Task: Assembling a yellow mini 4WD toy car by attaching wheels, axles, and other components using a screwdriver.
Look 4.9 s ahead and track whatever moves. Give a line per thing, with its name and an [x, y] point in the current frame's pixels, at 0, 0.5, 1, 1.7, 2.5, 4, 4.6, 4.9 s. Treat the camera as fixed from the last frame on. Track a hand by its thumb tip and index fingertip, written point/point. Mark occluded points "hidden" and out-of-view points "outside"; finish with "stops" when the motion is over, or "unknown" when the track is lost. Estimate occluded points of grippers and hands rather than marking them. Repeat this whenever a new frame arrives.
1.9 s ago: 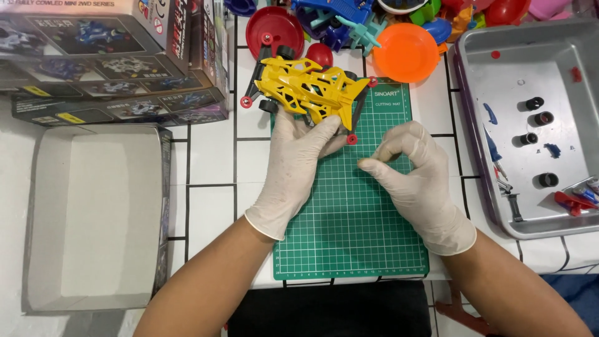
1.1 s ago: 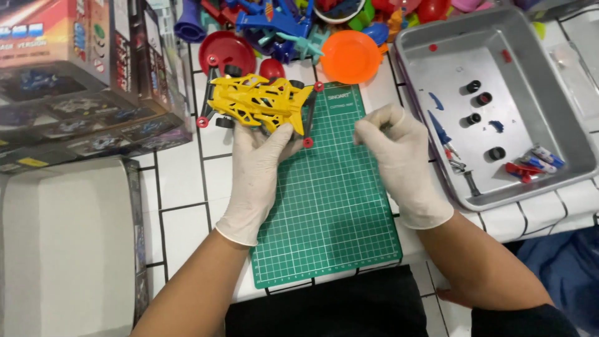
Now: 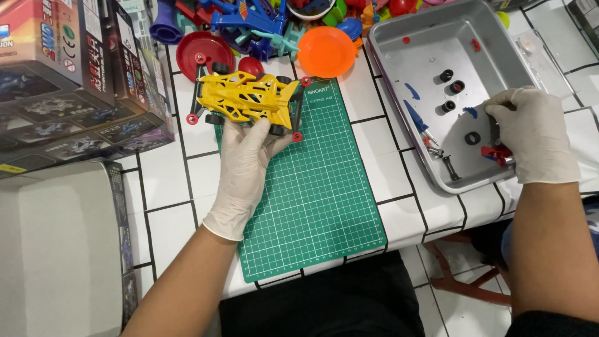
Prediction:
yellow mini 4WD toy car: [247, 97] [248, 98] [251, 99] [258, 101] stops
tiny metal screw: hidden [424, 106] [302, 139] [303, 141] hidden hidden [303, 138] [302, 138]
left hand: [267, 118]/[257, 94] [269, 116]/[260, 93] [268, 119]/[259, 93] [271, 122]/[261, 94] [275, 122]/[264, 93] stops
right hand: [494, 108]/[488, 109] [427, 105]/[432, 95] [311, 135]/[305, 134] [309, 139]/[304, 134] [310, 144]/[304, 140] [309, 144]/[307, 135] [313, 143]/[308, 133] [310, 146]/[305, 137]

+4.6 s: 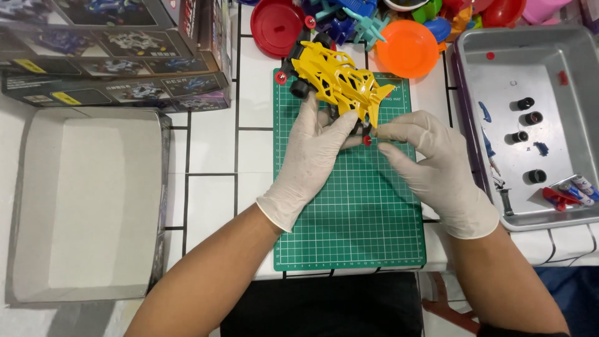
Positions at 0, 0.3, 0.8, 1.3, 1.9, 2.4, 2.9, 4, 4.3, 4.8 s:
yellow mini 4WD toy car: [339, 82] [342, 84] [346, 86] [333, 82] [326, 83] [308, 70] [313, 72] [331, 82] stops
blue-handled screwdriver: [490, 150] [490, 150] [490, 150] [490, 150] [490, 150] [490, 150] [490, 150] [515, 92] [417, 111] [410, 114]
tiny metal screw: [372, 138] [370, 137] [368, 136] [366, 136] [345, 147] [348, 123] [346, 126] [361, 137] stops
left hand: [353, 113]/[338, 79] [359, 116]/[347, 80] [364, 119]/[336, 78] [355, 110]/[329, 74] [337, 113]/[328, 70] [331, 96]/[309, 59] [330, 94]/[309, 59] [343, 105]/[332, 84] stops
right hand: [380, 145]/[380, 134] [375, 148]/[374, 137] [374, 145]/[377, 142] [373, 141]/[374, 131] [403, 135]/[400, 100] [380, 171]/[374, 159] [399, 141]/[397, 134] [527, 78]/[572, 23] [430, 114]/[452, 71] [421, 118]/[440, 80]

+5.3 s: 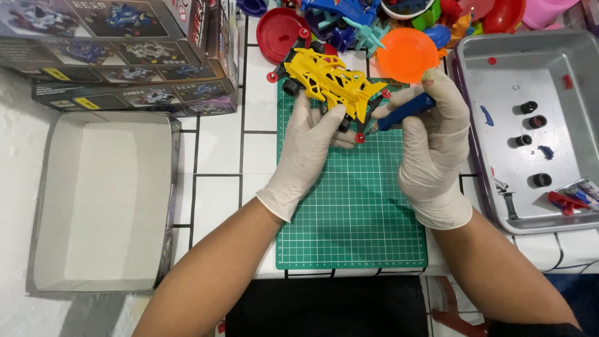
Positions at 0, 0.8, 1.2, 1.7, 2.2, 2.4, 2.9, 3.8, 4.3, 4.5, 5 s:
yellow mini 4WD toy car: [330, 85] [331, 84] [330, 85] [330, 82] [352, 94] [348, 95] [371, 108] [349, 157] [147, 200] [112, 191] [116, 166]
blue-handled screwdriver: [400, 114] [400, 114] [398, 114] [425, 106] [503, 124] [492, 135] [503, 159] stops
left hand: [342, 106]/[333, 85] [342, 106]/[331, 83] [343, 107]/[330, 84] [343, 106]/[331, 81] [347, 114]/[358, 81] [341, 115]/[355, 88] [360, 134]/[369, 86] [356, 183]/[352, 142] [140, 201]/[124, 170] [107, 190]/[96, 172] [120, 167]/[114, 162]
right hand: [411, 119]/[429, 82] [407, 118]/[424, 81] [394, 116]/[420, 87] [412, 104]/[448, 76] [500, 134]/[505, 120] [495, 144]/[485, 138] [415, 124]/[409, 98] [359, 185]/[352, 143] [185, 239]/[188, 186] [152, 225]/[146, 187] [157, 195]/[147, 166]

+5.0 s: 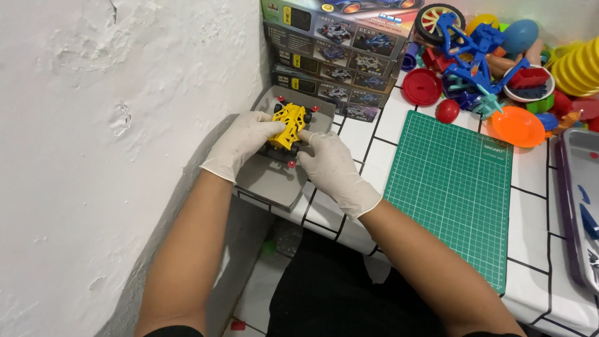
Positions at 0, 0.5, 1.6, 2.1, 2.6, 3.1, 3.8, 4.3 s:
yellow mini 4WD toy car: [288, 126] [289, 130] [292, 139] stops
open shallow cardboard box: [281, 152] [281, 152] [281, 152] [281, 152] [281, 152] [281, 152] [285, 151] [294, 156]
left hand: [292, 127]/[280, 127] [289, 133]/[277, 115] [413, 132]/[413, 123] [568, 247]/[566, 222] [519, 243]/[533, 236] [519, 228]/[523, 213] [274, 146]/[257, 125] [275, 150]/[251, 129]
right hand: [302, 156]/[301, 136] [298, 160]/[299, 141] [431, 160]/[427, 149] outside outside [587, 220]/[592, 206] [319, 168]/[332, 190] [334, 168]/[341, 184]

